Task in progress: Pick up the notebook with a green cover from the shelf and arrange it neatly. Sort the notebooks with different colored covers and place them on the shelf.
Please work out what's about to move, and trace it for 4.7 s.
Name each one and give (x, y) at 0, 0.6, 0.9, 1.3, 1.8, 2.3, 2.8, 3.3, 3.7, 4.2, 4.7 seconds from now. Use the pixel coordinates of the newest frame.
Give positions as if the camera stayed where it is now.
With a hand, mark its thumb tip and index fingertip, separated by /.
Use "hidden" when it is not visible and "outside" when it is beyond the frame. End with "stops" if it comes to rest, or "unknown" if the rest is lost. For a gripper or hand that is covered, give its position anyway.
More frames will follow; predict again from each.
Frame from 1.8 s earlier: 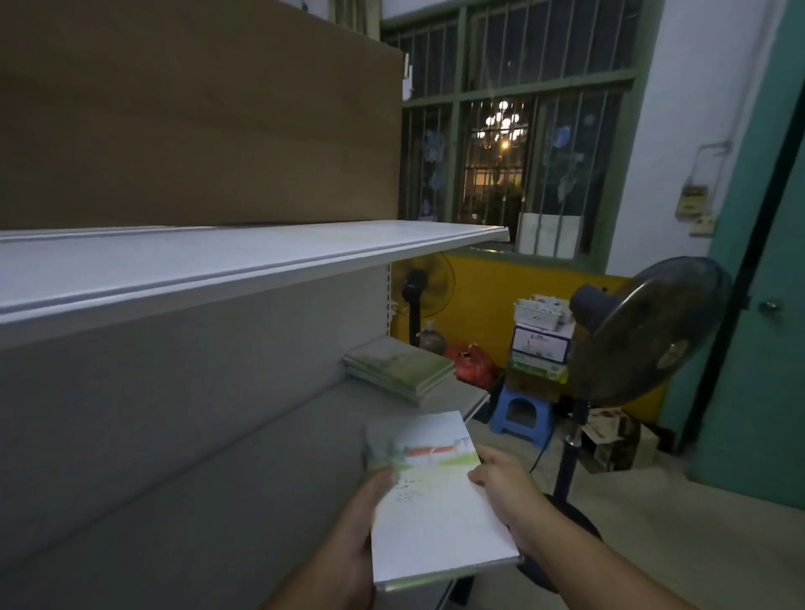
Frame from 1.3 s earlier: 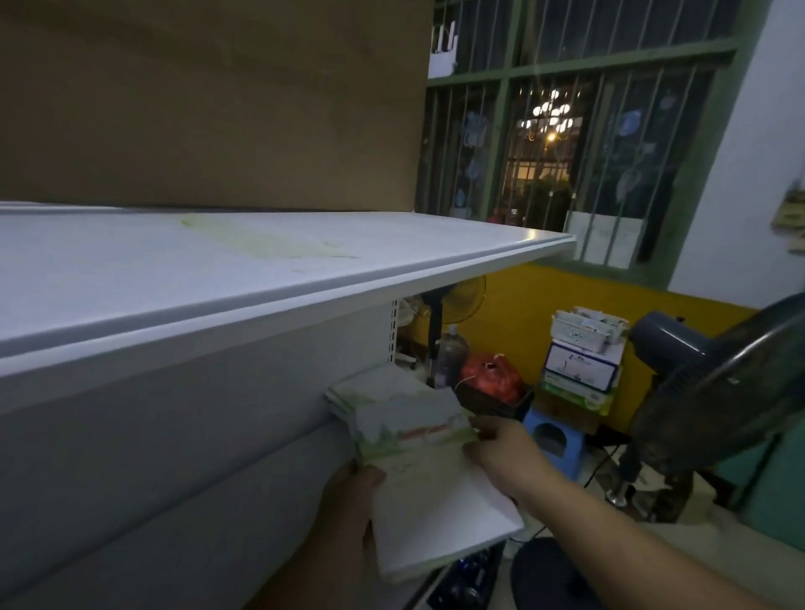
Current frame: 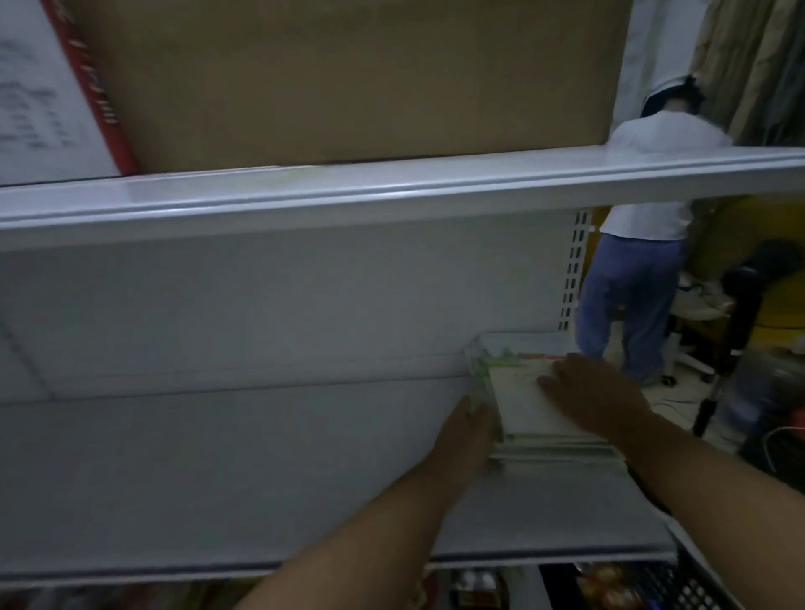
left hand: (490, 404)/(487, 389) outside outside outside outside outside outside outside outside outside outside
right hand: (541, 374)/(554, 378) outside outside outside outside outside outside outside outside outside outside

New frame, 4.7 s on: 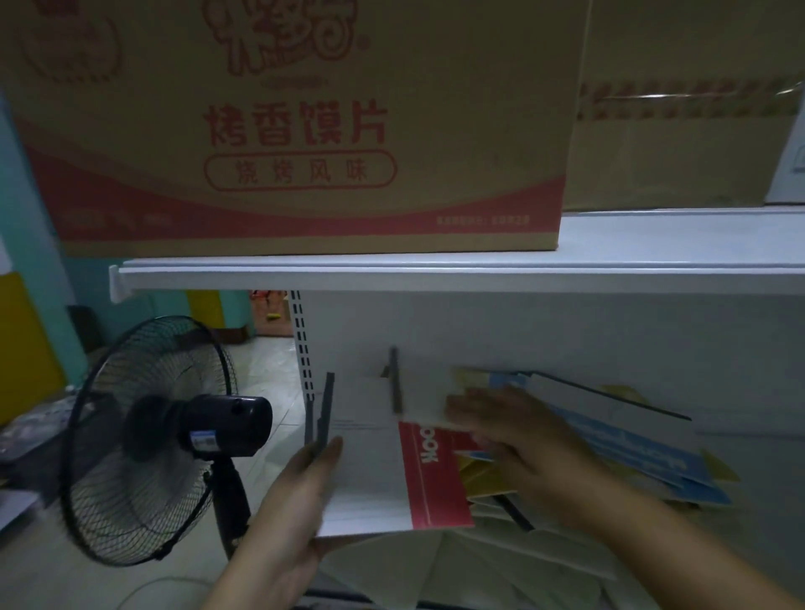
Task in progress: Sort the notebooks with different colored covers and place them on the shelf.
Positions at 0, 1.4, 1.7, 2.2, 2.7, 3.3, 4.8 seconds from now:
bunch of notebooks with red-striped top cover: (387, 468) (340, 455) (448, 482) outside hidden outside outside
left hand: (348, 441)/(357, 436) (279, 452)/(293, 436) (406, 511)/(410, 464) outside outside outside outside
right hand: (469, 430)/(432, 408) (422, 443)/(424, 422) (522, 486)/(538, 444) outside unknown

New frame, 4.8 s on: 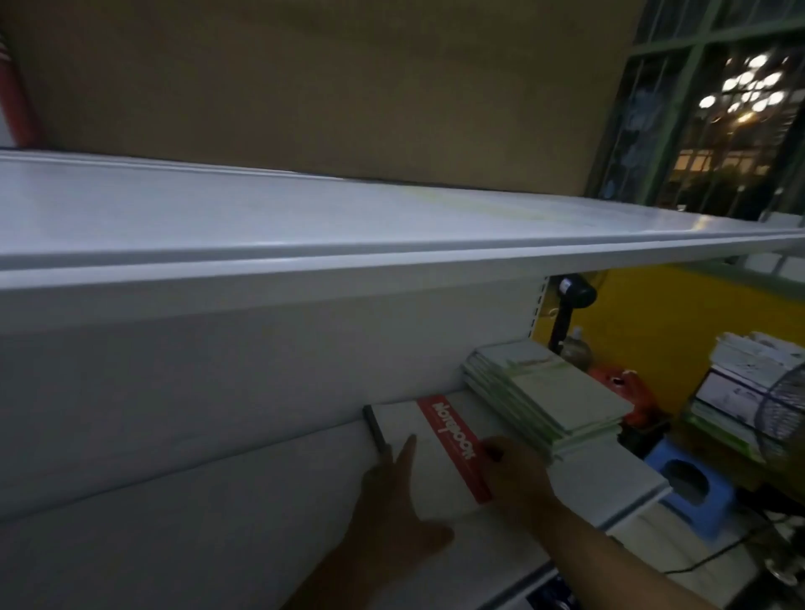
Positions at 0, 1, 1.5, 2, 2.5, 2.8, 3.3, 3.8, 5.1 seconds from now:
left hand: (459, 528)/(410, 431) (454, 520)/(410, 480) outside unknown
right hand: (481, 456)/(470, 459) (469, 453)/(467, 460) (329, 496)/(335, 457) unknown

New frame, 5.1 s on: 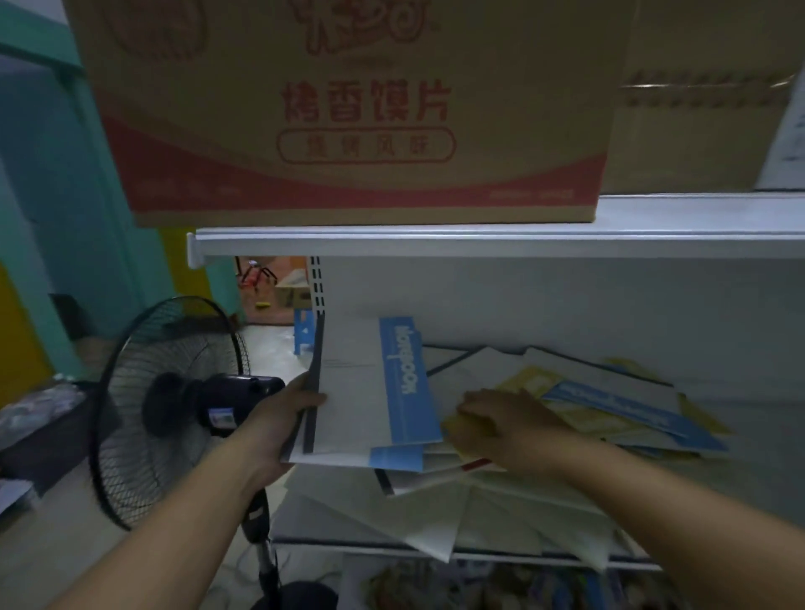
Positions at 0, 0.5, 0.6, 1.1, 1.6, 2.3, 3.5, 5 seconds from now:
bunch of yellow- and blue-striped notebooks: (369, 392) (411, 413) (500, 422) outside outside outside outside hidden
left hand: (325, 401)/(337, 372) (365, 397)/(386, 384) (434, 391)/(455, 403) outside outside outside outside outside
right hand: (455, 428)/(457, 402) (568, 351)/(539, 354) (580, 418)/(556, 415) outside outside outside outside outside

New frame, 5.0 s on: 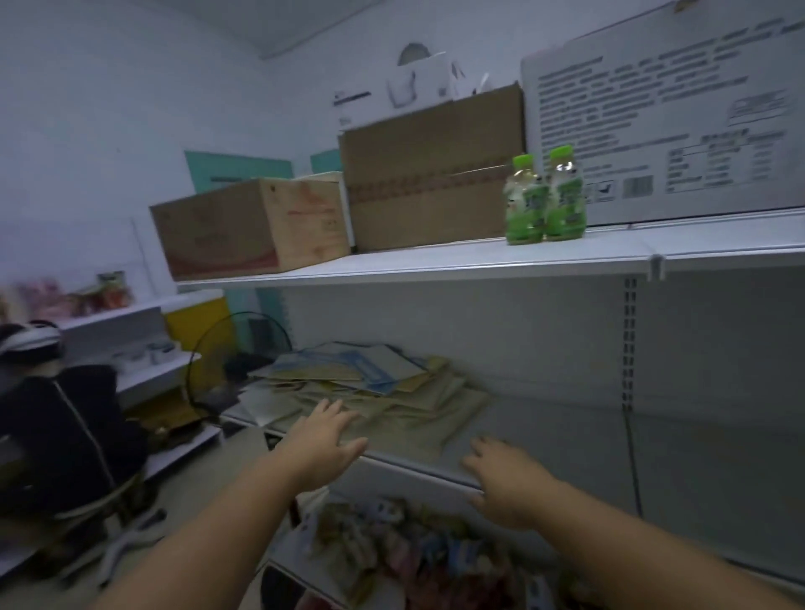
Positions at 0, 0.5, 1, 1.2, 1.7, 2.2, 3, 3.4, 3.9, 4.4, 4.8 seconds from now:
bunch of blue-striped notebooks: (384, 367) (384, 367) (376, 360) (377, 334) (294, 351) (266, 374) (268, 374) (251, 369) (285, 359) (406, 437) (601, 563)
left hand: (371, 433)/(361, 403) (306, 416)/(311, 399) (300, 362)/(306, 362) (295, 330)/(303, 337) (257, 346)/(270, 341) (235, 357)/(244, 358) (238, 359)/(251, 359) (228, 358)/(233, 358) (254, 353)/(250, 356) (383, 397)/(400, 421) (562, 556)/(591, 546)
right hand: (469, 488)/(466, 458) (367, 386)/(375, 381) (382, 369)/(382, 363) (391, 326)/(395, 325) (330, 348)/(340, 331) (358, 325)/(365, 335) (339, 354)/(363, 337) (372, 327)/(378, 325) (349, 336)/(345, 333) (500, 416)/(491, 395) (764, 533)/(780, 518)

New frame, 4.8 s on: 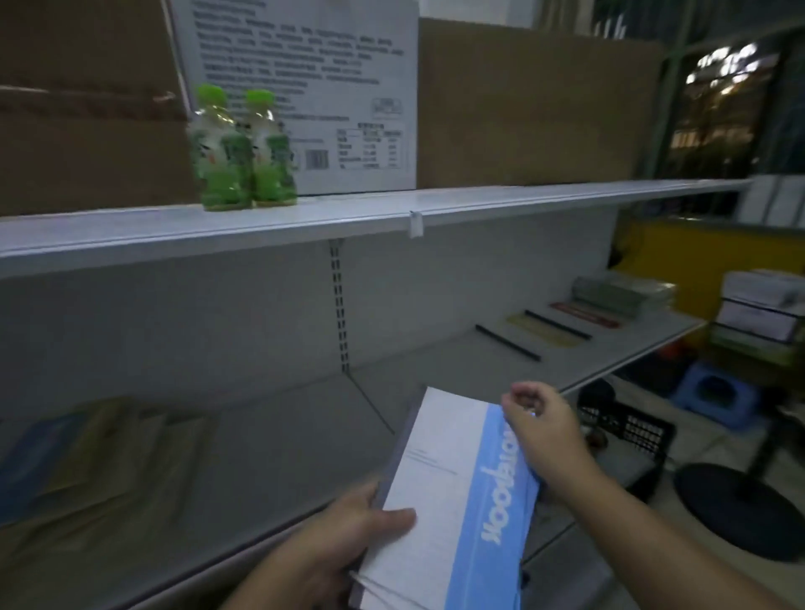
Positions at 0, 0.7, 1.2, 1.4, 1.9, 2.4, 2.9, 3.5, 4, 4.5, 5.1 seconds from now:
bunch of blue-striped notebooks: (453, 506) (566, 360) (599, 316) (606, 306) (599, 301) (597, 302) (599, 299) (617, 301) hidden hidden hidden
left hand: (424, 528)/(428, 499) (537, 370)/(528, 358) (564, 329)/(552, 328) (604, 333)/(572, 322) (602, 334)/(574, 305) (597, 335)/(578, 313) (613, 329)/(610, 316) (411, 382)/(365, 370) outside outside outside
right hand: (505, 407)/(506, 392) (572, 360)/(575, 328) (608, 324)/(599, 318) (608, 310)/(596, 308) (591, 319)/(588, 317) (596, 322)/(584, 315) (599, 322)/(594, 323) (507, 334)/(481, 317) (357, 568)/(286, 542) (109, 608)/outside outside

